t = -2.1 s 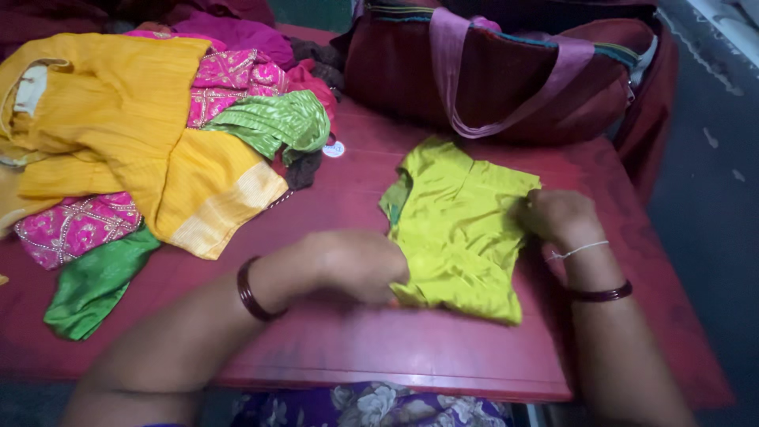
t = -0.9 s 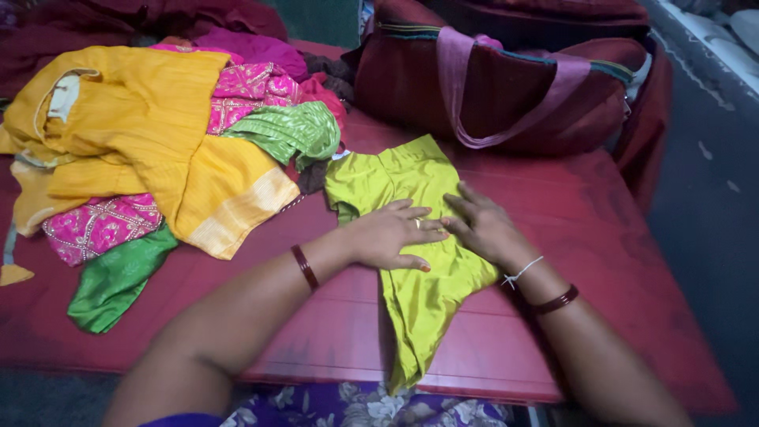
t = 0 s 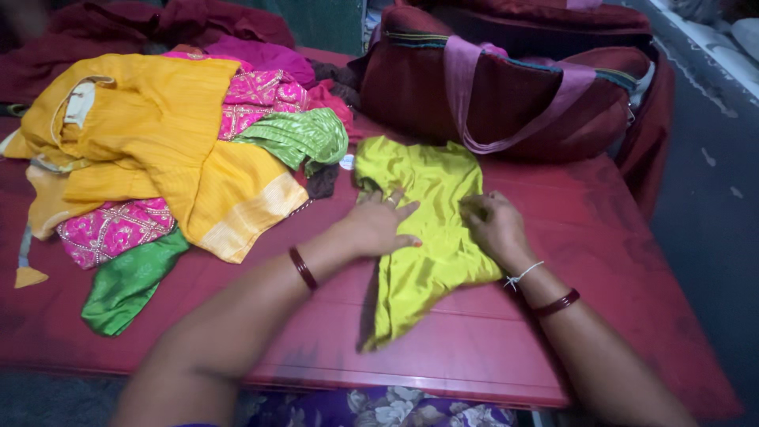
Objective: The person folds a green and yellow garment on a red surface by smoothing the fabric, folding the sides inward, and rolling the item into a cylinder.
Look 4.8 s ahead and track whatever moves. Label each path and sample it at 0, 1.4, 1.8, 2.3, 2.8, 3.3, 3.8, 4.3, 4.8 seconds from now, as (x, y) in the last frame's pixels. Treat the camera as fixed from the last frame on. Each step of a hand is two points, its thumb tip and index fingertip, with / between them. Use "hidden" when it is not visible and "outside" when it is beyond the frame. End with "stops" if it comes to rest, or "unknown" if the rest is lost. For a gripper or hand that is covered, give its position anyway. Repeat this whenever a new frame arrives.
yellow-green satin blouse: (429, 223) (431, 216) (436, 211) stops
left hand: (417, 245)/(415, 202) (410, 229)/(409, 192) (403, 225)/(396, 204) (423, 247)/(430, 226) (400, 244)/(417, 240) (405, 242)/(416, 235) (409, 249)/(431, 231) (411, 237)/(426, 224) (413, 250)/(437, 228)
right hand: (465, 215)/(465, 203) (385, 324)/(375, 300) (402, 265)/(406, 260) (423, 241)/(414, 222) (425, 274)/(423, 243) (414, 272)/(412, 252) (433, 272)/(434, 258) (429, 287)/(433, 269) (433, 289)/(429, 265)

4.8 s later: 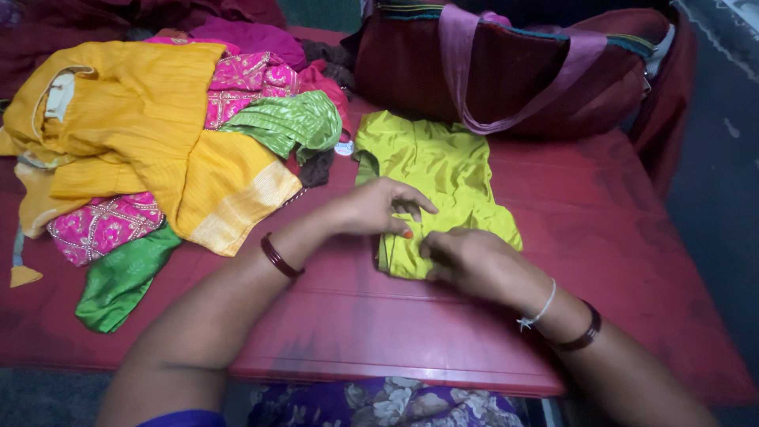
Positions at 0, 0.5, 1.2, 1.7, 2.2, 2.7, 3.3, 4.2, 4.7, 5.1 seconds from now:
yellow-green satin blouse: (433, 192) (432, 194) (430, 186) (431, 182) (429, 177) (429, 179) (429, 179) (423, 169) stops
left hand: (411, 236)/(436, 212) (414, 238)/(421, 223) (411, 247)/(421, 236) (416, 224)/(416, 214) (414, 218)/(412, 210) (407, 216)/(409, 204) (423, 246)/(415, 226) (422, 200)/(411, 195) (420, 194)/(410, 196) (426, 232)/(435, 196)
right hand: (432, 276)/(427, 251) (435, 286)/(418, 255) (433, 255)/(431, 237) (428, 243)/(431, 219) (428, 237)/(429, 204) (428, 224)/(428, 213) (432, 217)/(429, 208) (438, 217)/(440, 198) (437, 207)/(453, 207) (446, 202)/(457, 206)

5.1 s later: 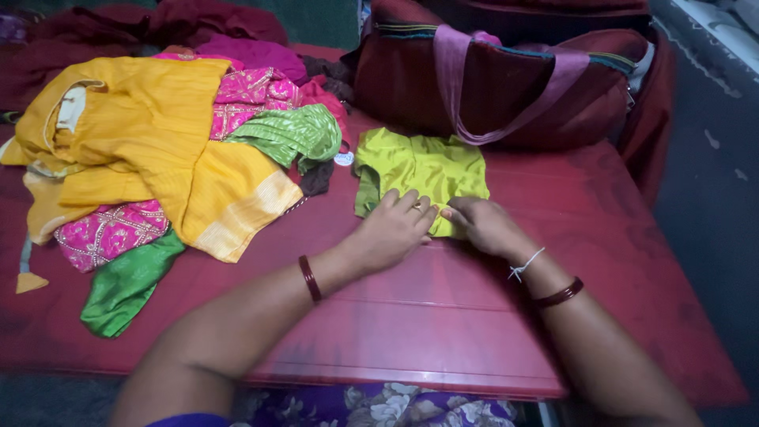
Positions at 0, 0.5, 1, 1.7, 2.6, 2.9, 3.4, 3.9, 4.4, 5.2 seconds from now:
yellow-green satin blouse: (423, 183) (425, 184) (425, 182) (424, 179) (419, 195) (426, 200) (425, 198) (417, 191) (410, 193) (417, 195)
left hand: (425, 240)/(434, 205) (418, 228)/(431, 203) (418, 217)/(429, 195) (419, 204)/(418, 193) (420, 202)/(403, 204) (432, 252)/(427, 204) (433, 251)/(416, 215) (426, 232)/(402, 210) (415, 207)/(395, 209) (430, 251)/(427, 204)
right hand: (443, 211)/(454, 215) (443, 209)/(456, 212) (432, 231)/(439, 196) (435, 228)/(449, 203) (440, 210)/(460, 223) (442, 215)/(454, 226) (443, 214)/(454, 216) (422, 226)/(432, 205) (421, 244)/(434, 206) (427, 237)/(447, 217)

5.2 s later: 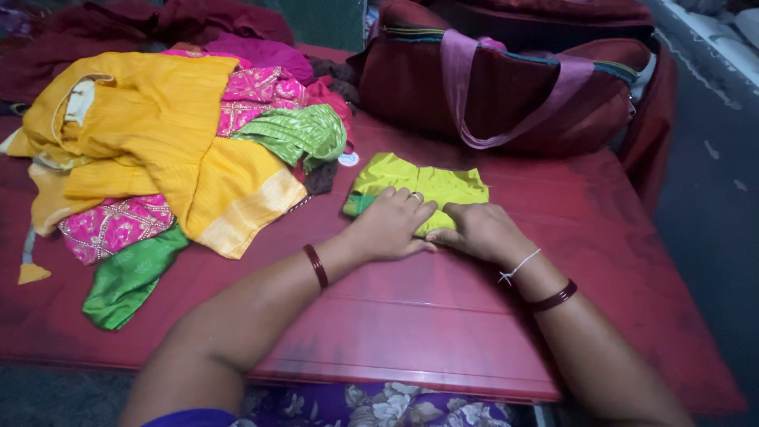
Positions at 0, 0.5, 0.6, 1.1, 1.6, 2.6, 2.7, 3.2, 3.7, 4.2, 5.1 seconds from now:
yellow-green satin blouse: (421, 197) (417, 197) (415, 198) (407, 198) (399, 201) (408, 213) (409, 213) (402, 210) (404, 211) (416, 223) (408, 219)
left hand: (433, 252)/(431, 206) (435, 244)/(418, 212) (435, 243)/(417, 213) (428, 235)/(410, 209) (418, 229)/(402, 208) (434, 242)/(406, 215) (436, 237)/(407, 216) (424, 208)/(399, 209) (421, 218)/(403, 210) (430, 253)/(419, 204) (422, 243)/(403, 207)
right hand: (430, 238)/(450, 219) (433, 230)/(462, 218) (432, 229)/(460, 217) (435, 224)/(442, 208) (419, 243)/(427, 204) (433, 221)/(443, 223) (433, 223)/(444, 223) (419, 245)/(434, 198) (423, 239)/(437, 210) (433, 232)/(443, 220) (426, 235)/(425, 201)

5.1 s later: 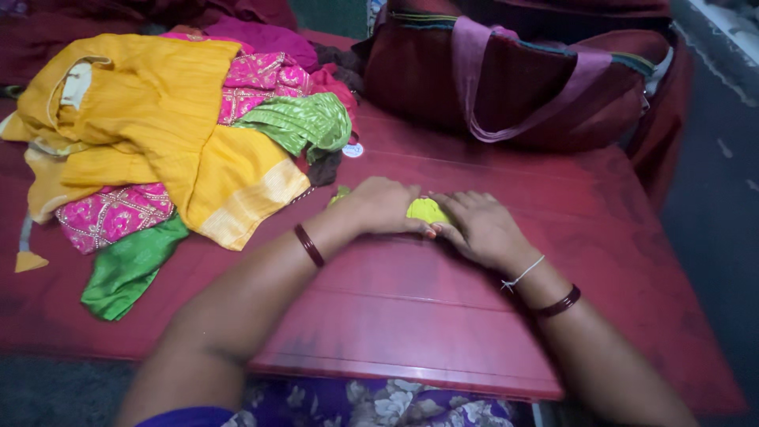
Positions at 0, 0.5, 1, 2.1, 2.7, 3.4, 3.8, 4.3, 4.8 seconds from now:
yellow-green satin blouse: (416, 211) (416, 211) (430, 221) (429, 212) (435, 193) (617, 205) (634, 187) (635, 190) (629, 206)
left hand: (430, 236)/(411, 199) (429, 225)/(414, 199) (433, 245)/(445, 195) (423, 240)/(440, 193) (415, 207)/(424, 163) (410, 208)/(410, 185) (411, 207)/(412, 185) unknown
right hand: (435, 228)/(434, 193) (431, 240)/(438, 197) (451, 237)/(450, 215) (446, 241)/(449, 198) (456, 221)/(440, 195) (629, 213)/(634, 206) (639, 192)/(650, 180) (625, 202)/(649, 184) (646, 213)/(646, 208)

